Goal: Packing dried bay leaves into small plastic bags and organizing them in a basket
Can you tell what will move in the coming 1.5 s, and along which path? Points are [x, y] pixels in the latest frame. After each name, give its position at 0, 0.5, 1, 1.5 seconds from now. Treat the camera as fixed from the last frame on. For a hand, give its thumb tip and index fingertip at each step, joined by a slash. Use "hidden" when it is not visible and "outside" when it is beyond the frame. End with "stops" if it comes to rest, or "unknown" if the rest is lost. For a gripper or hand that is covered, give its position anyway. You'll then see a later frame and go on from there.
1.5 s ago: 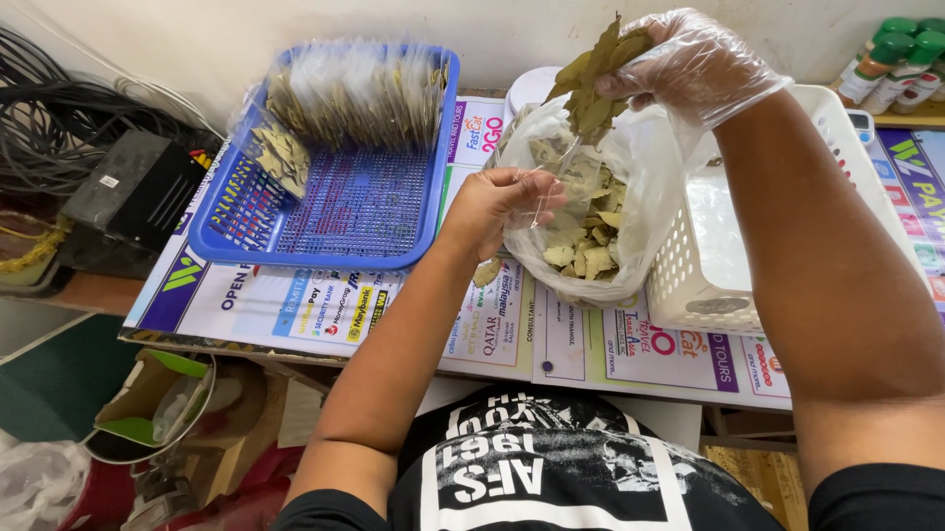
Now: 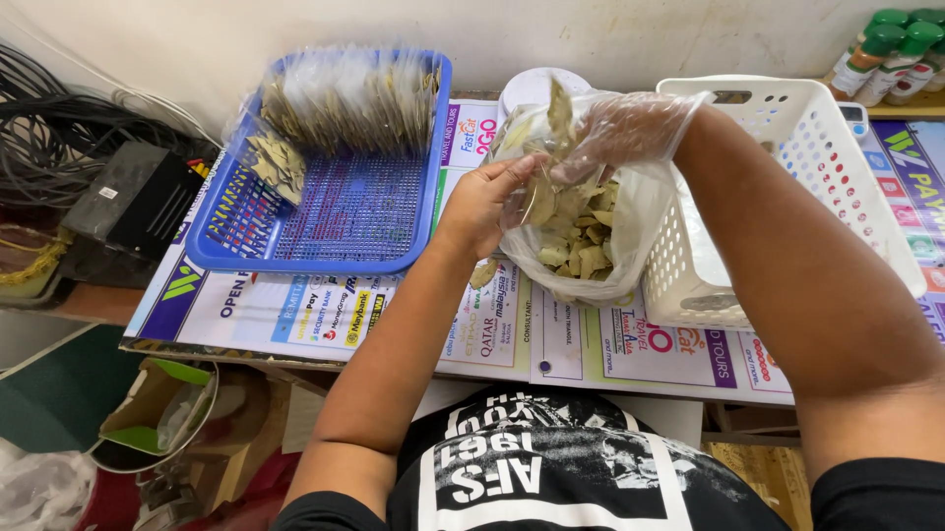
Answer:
bunch of dried bay leaves: [554, 148] [555, 192] [550, 210] [543, 212]
left hand: [532, 163]/[545, 160] [537, 173]/[548, 168] [532, 182]/[544, 175] [525, 175]/[540, 172]
right hand: [557, 178]/[563, 177] [583, 177]/[578, 181] [581, 153]/[571, 155] [572, 145]/[577, 146]

